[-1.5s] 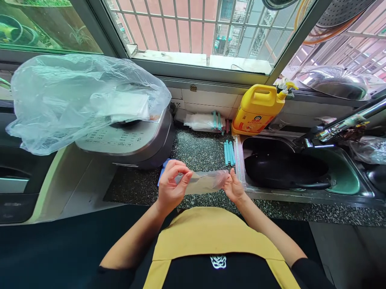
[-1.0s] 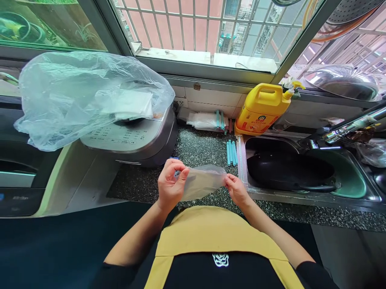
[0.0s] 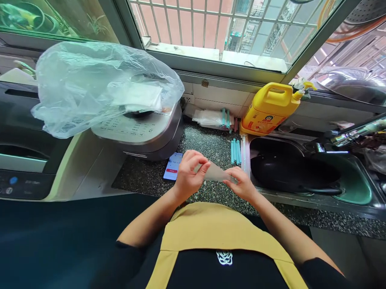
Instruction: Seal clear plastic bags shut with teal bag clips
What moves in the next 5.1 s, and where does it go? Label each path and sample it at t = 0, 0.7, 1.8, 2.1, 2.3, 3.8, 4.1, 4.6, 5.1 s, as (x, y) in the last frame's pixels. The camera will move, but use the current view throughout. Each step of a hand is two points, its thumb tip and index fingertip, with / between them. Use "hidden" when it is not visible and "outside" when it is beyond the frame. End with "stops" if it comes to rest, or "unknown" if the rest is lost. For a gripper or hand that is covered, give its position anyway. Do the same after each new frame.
small clear plastic bag: (216, 173) (221, 168) (224, 158) (221, 161) (220, 159) (214, 149) (213, 148) (220, 151) (224, 155)
left hand: (210, 162)/(209, 167) (198, 153)/(198, 150) (222, 159)/(217, 164) (218, 156)/(214, 161) (218, 163)/(214, 161) (199, 145)/(195, 148) (206, 145)/(201, 133) (213, 139)/(211, 145) (218, 144)/(216, 150)
right hand: (224, 179)/(223, 180) (238, 167)/(240, 172) (221, 160)/(222, 156) (218, 158)/(220, 155) (223, 149)/(224, 153) (234, 143)/(233, 146) (229, 145)/(232, 152) (233, 161)/(235, 162) (231, 158)/(232, 157)

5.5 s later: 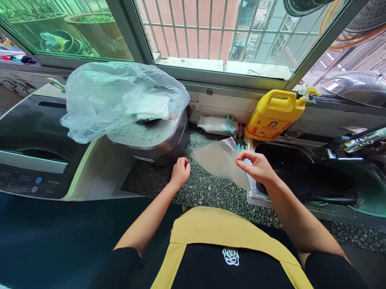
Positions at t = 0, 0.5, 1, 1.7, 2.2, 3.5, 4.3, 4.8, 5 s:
small clear plastic bag: (221, 160) (239, 168) (261, 174) (263, 176) (249, 160) (236, 154) (234, 148) (228, 146) (220, 150)
left hand: (188, 162)/(190, 161) (203, 166)/(206, 163) (233, 159)/(236, 163) (259, 162)/(250, 163) (229, 156)/(223, 158) unknown
right hand: (235, 160)/(238, 164) (245, 163)/(249, 167) (274, 169)/(277, 174) (265, 167)/(267, 168) (263, 150)/(265, 154) (251, 150)/(254, 155) (234, 157)/(233, 160) (226, 161)/(228, 157) (243, 167)/(243, 154)

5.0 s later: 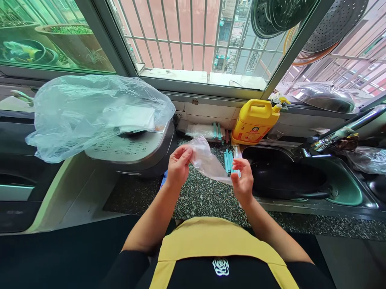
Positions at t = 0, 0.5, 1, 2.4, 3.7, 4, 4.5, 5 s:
small clear plastic bag: (207, 160) (205, 162) (205, 162) (196, 173) (208, 175) (206, 176) (204, 179) (214, 185)
left hand: (194, 149)/(192, 154) (195, 149)/(194, 157) (200, 153)/(197, 163) (188, 166)/(190, 168) (197, 164)/(194, 168) (191, 164)/(190, 167) (200, 164)/(199, 168) (219, 173)/(216, 176)
right hand: (230, 174)/(229, 161) (221, 185)/(224, 169) (213, 174)/(215, 171) (216, 168)/(214, 163) (225, 174)/(224, 178) (225, 175)/(224, 179) (212, 181)/(211, 181) (218, 180)/(219, 177)

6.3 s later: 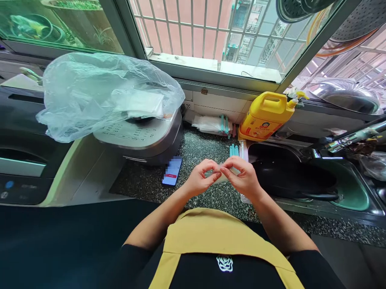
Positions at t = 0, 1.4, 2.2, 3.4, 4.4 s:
small clear plastic bag: (220, 175) (200, 175) (212, 175) (217, 169) (208, 168)
left hand: (223, 175)/(221, 173) (195, 176)/(205, 180) (209, 179)/(217, 179) (213, 171)/(223, 165) (205, 170)/(213, 169)
right hand: (220, 169)/(222, 172) (207, 160)/(209, 156) (215, 190)/(213, 184) (222, 160)/(224, 166) (232, 161)/(236, 161)

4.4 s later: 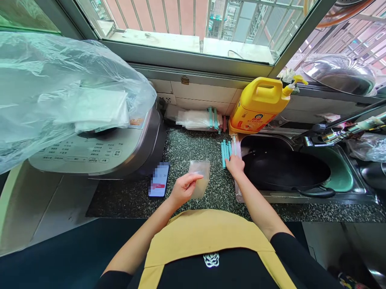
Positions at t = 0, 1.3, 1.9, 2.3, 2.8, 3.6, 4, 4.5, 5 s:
small clear plastic bag: (198, 177) (211, 179) (209, 182) (194, 174) (199, 176) (192, 180) (189, 185) stops
long teal bag clip: (230, 150) (202, 161) (195, 157) (213, 155) (215, 157) (205, 174) (206, 177) (203, 176) (203, 177)
left hand: (195, 180)/(204, 178) (201, 189)/(212, 191) (201, 188)/(212, 191) (189, 178)/(199, 176) (194, 181)/(204, 180) (189, 175)/(195, 180) (186, 172)/(194, 178) (185, 173)/(190, 181) (185, 174)/(189, 182)
right hand: (225, 159)/(229, 158) (209, 177)/(211, 176) (203, 173)/(206, 173) (202, 175)/(205, 172) (207, 173)/(210, 175) (218, 181)/(213, 174) (214, 181)/(211, 175) (217, 179)/(212, 175) (216, 178)/(212, 176)

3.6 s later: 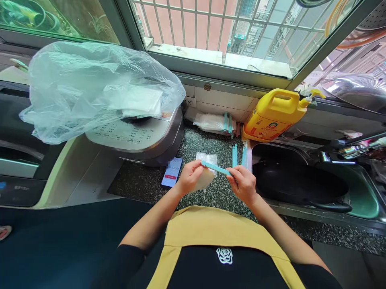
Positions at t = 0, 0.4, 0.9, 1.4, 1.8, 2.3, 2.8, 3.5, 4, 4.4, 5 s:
small clear plastic bag: (206, 170) (203, 175) (203, 173) (202, 174) (202, 172) (198, 168) (198, 172) (201, 170) (215, 171) (215, 177) (219, 175)
long teal bag clip: (217, 169) (218, 172) (215, 171) (214, 172) (214, 171) (241, 170) (242, 171) (246, 170) (238, 173) (239, 172) (233, 171)
left hand: (204, 165)/(208, 172) (202, 162)/(207, 170) (200, 163)/(202, 173) (200, 164)/(201, 174) (199, 164)/(200, 174) (193, 162)/(197, 171) (193, 158)/(195, 164) (193, 155)/(199, 163) (211, 179)/(216, 183) (212, 177)/(212, 174) (219, 170)/(214, 174)
right hand: (229, 175)/(225, 169) (225, 176)/(223, 170) (227, 174)/(224, 170) (227, 174)/(223, 171) (227, 174)/(224, 171) (249, 169)/(244, 167) (246, 174)/(246, 171) (251, 172)/(253, 172) (233, 169)/(228, 170) (229, 167)/(228, 172) (221, 168)/(223, 170)

